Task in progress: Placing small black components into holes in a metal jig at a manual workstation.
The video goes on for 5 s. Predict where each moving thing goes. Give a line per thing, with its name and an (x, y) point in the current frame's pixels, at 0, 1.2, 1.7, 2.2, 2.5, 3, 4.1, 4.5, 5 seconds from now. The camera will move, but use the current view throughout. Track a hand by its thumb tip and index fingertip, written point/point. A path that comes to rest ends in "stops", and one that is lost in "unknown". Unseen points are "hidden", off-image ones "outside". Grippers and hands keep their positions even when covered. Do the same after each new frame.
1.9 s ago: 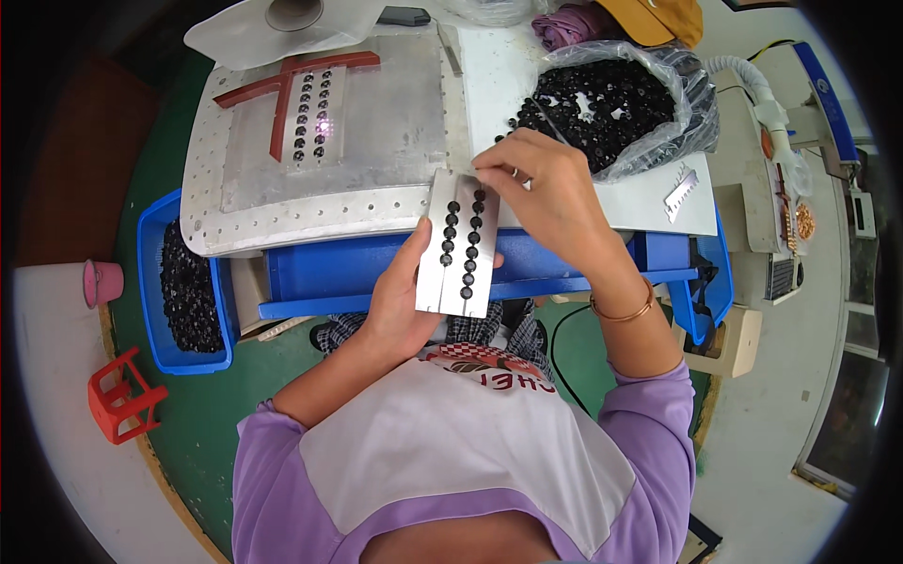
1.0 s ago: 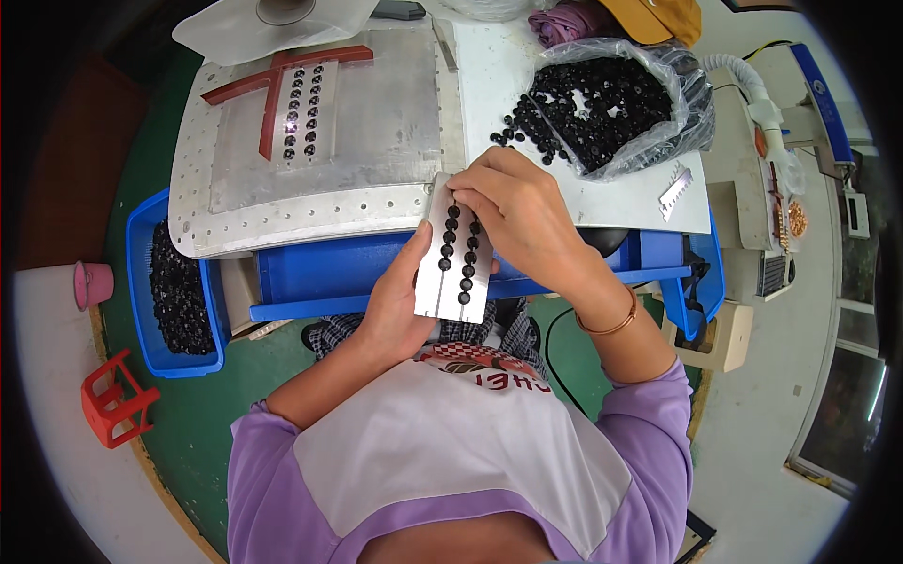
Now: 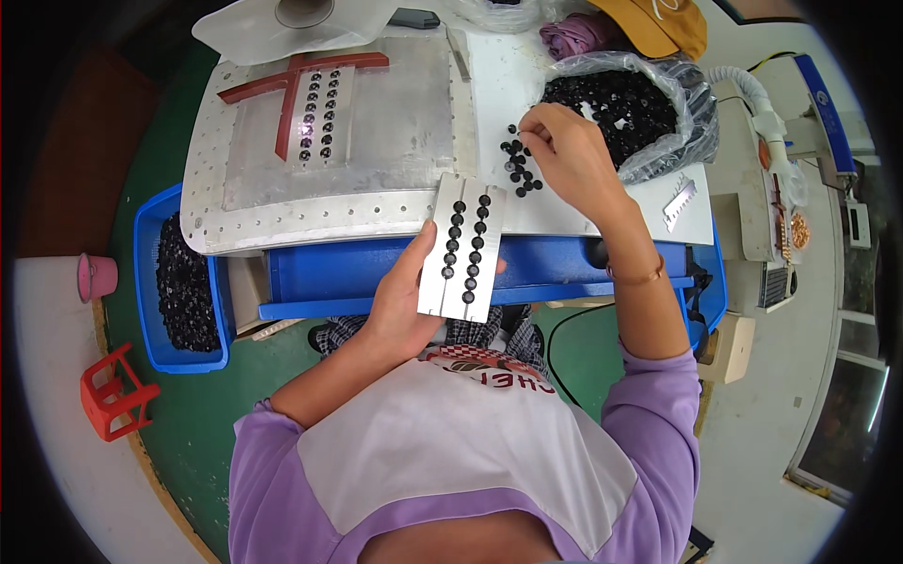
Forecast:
small black button: (459, 207) (459, 215) (451, 216) (441, 219) (440, 216) (442, 218) hidden hidden hidden
small black button: (523, 130) (460, 201) (453, 199) (444, 201) (443, 200) (444, 200) hidden hidden hidden
small black button: hidden hidden hidden hidden hidden (520, 171) (449, 201) (450, 209) (442, 197)
left hand: (428, 221)/(479, 217) (429, 222)/(482, 226) (421, 221)/(475, 218) (439, 238)/(460, 215) (436, 244)/(455, 212) (437, 247)/(454, 210) (445, 251)/(460, 217) (444, 252)/(463, 217) (436, 243)/(450, 206)
right hand: (530, 134)/(525, 124) (475, 196)/(475, 190) (491, 195)/(479, 181) (549, 161)/(544, 150) (549, 177)/(545, 168) (527, 179)/(521, 166) (480, 217)/(457, 193) (479, 216)/(461, 200) (481, 203)/(457, 187)

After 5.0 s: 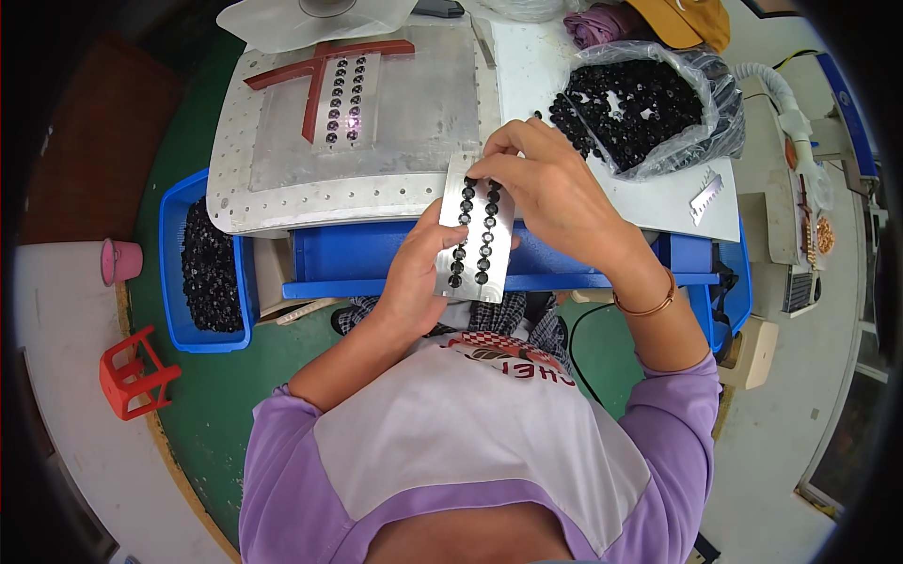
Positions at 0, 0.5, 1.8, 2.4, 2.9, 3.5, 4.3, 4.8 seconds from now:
metal jig plate with black buttons: (476, 231) (469, 214) (463, 139) (463, 130) stops
small black button: (470, 180) (461, 164) hidden hidden hidden hidden hidden hidden
left hand: (463, 225)/(478, 190) (449, 212)/(472, 181) (443, 199)/(420, 159) (446, 185)/(441, 152) (448, 184)/(443, 147) (435, 177)/(422, 147) (438, 188)/(434, 162) (435, 187)/(439, 169)
right hand: (509, 187)/(485, 170) (496, 145)/(484, 141) (490, 91)/(489, 84) (491, 176)/(489, 163) (491, 172)/(486, 157) (511, 179)/(504, 163) (537, 152)/(530, 138) (521, 176)/(511, 163)

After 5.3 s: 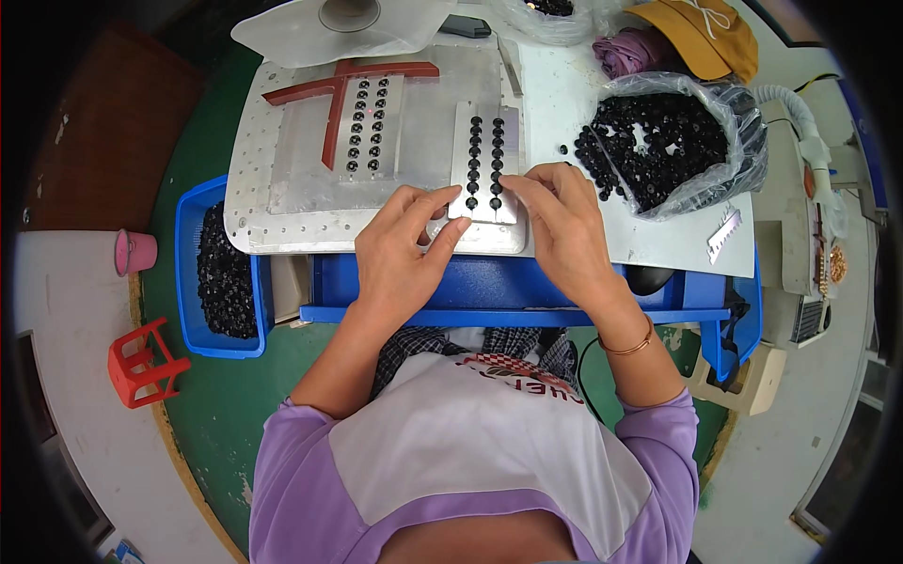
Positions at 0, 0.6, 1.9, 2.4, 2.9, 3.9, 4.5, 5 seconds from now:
left hand: (463, 222)/(456, 192) (451, 223)/(444, 190) (448, 193)/(441, 161) (446, 195)/(443, 161) (451, 179)/(443, 152) stops
right hand: (533, 204)/(510, 180) (533, 184)/(512, 162) (523, 153)/(533, 124) (518, 159)/(527, 126) (516, 161)/(526, 128) (511, 157)/(521, 124) stops

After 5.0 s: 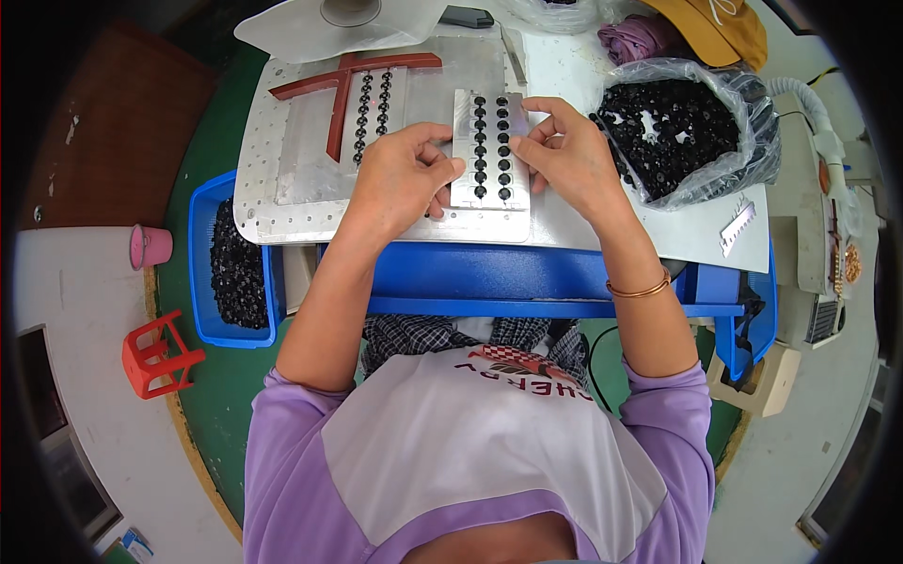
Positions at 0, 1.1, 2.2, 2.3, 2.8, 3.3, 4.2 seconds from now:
metal jig plate with black buttons: (491, 148) (487, 144) (476, 134) (474, 135) (462, 130) (442, 113) (441, 114)
metal jig plate with black buttons: (374, 118) (374, 118) (374, 118) (374, 118) (374, 118) (354, 110) (349, 189)
left hand: (461, 165)/(453, 138) (451, 150)/(451, 121) (456, 131)/(443, 123) (439, 127)/(433, 119) (393, 111)/(375, 95) (370, 145)/(302, 119) (364, 230)/(289, 200)
right hand: (517, 143)/(523, 111) (507, 138)/(517, 107) (502, 157)/(492, 130) (480, 179)/(478, 142) (453, 207)/(455, 156) (436, 183)/(449, 143) (426, 175)/(421, 135)

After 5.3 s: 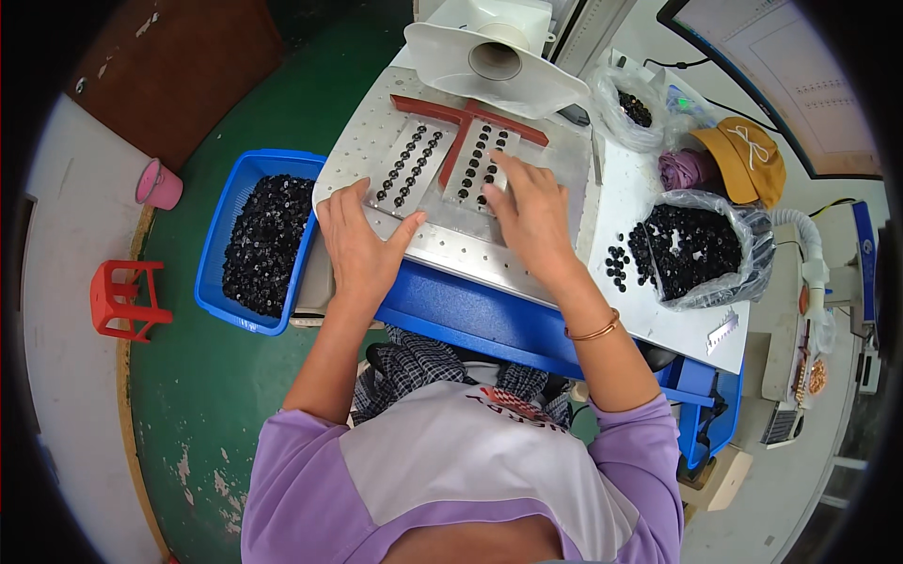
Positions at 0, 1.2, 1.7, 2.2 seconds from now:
left hand: (417, 218)/(363, 180) (485, 221)/(496, 209) (479, 225)/(480, 198) (399, 224)/(348, 178)
right hand: (483, 195)/(493, 159) (531, 193)/(518, 171) (527, 199)/(510, 176) (532, 186)/(517, 161)

